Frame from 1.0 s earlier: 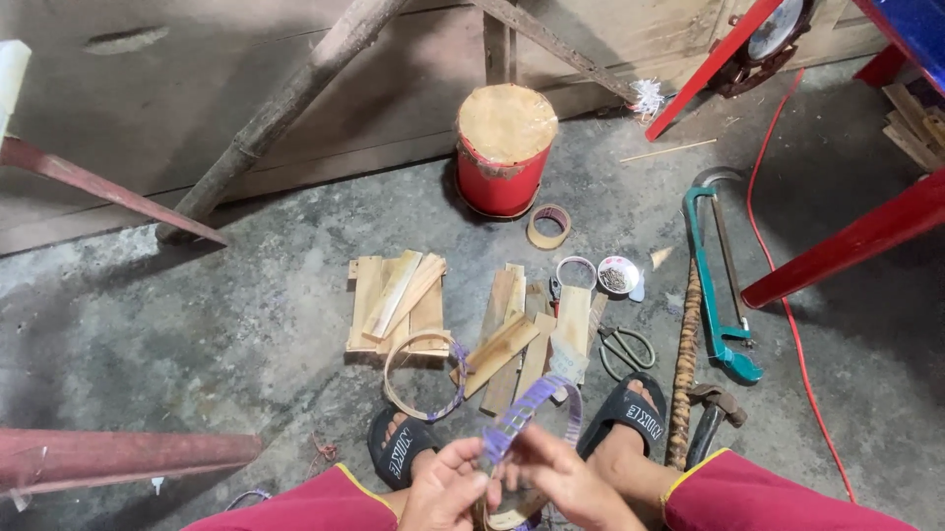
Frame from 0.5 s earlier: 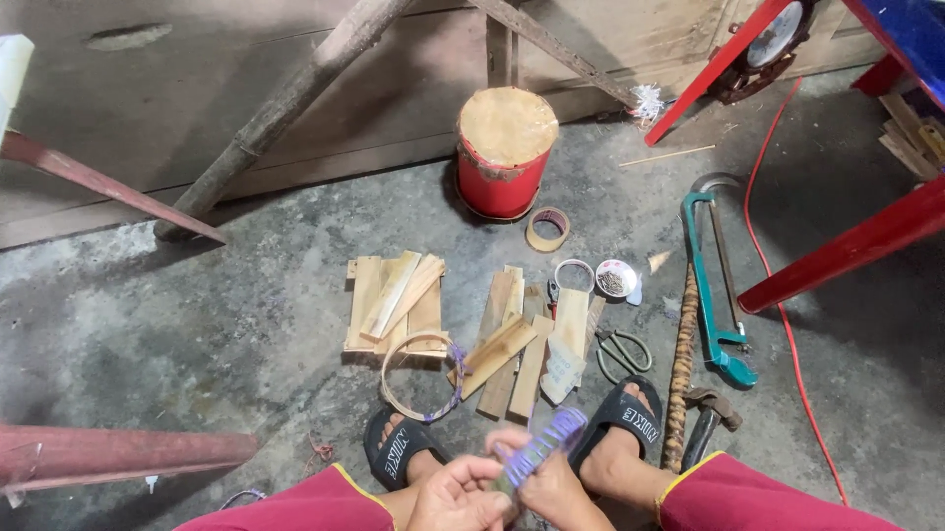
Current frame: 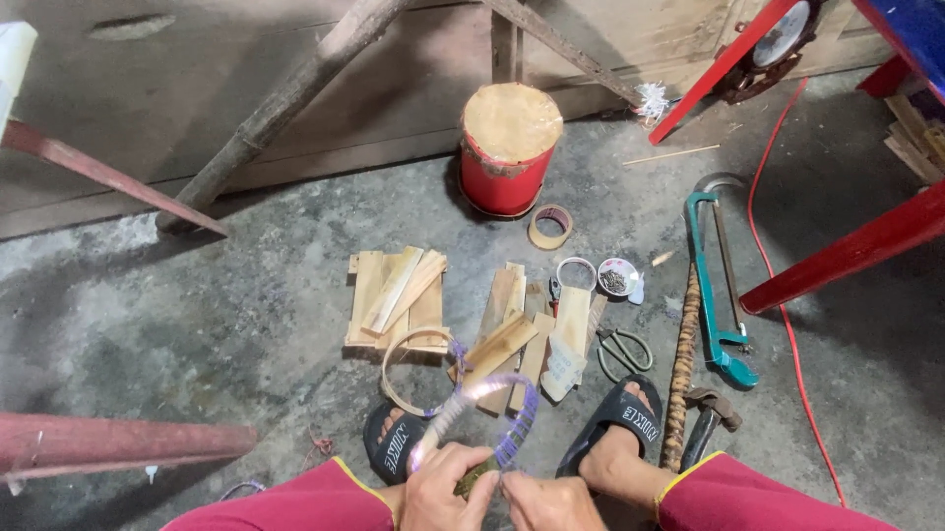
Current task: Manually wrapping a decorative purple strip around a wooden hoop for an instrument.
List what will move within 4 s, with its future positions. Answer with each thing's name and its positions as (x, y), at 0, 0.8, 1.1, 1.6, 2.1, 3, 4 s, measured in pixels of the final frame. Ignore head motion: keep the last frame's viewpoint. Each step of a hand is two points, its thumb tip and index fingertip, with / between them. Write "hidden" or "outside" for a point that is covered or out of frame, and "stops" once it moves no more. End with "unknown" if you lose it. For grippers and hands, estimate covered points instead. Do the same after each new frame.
wooden hoop wrapped in purple strip: (474, 431) (476, 441) (492, 437) (532, 490) (478, 447) (543, 500) (542, 494)
left hand: (490, 471)/(489, 453) (486, 476)/(481, 476) (467, 457)/(464, 466) (481, 484)/(471, 493) (484, 476)/(490, 470) (485, 468)/(473, 482) outside
right hand: (515, 494)/(517, 500) (517, 464)/(491, 452) outside/(511, 528) (473, 445)/(466, 449) (504, 448)/(496, 437) (500, 466)/(504, 473) outside/(540, 514)

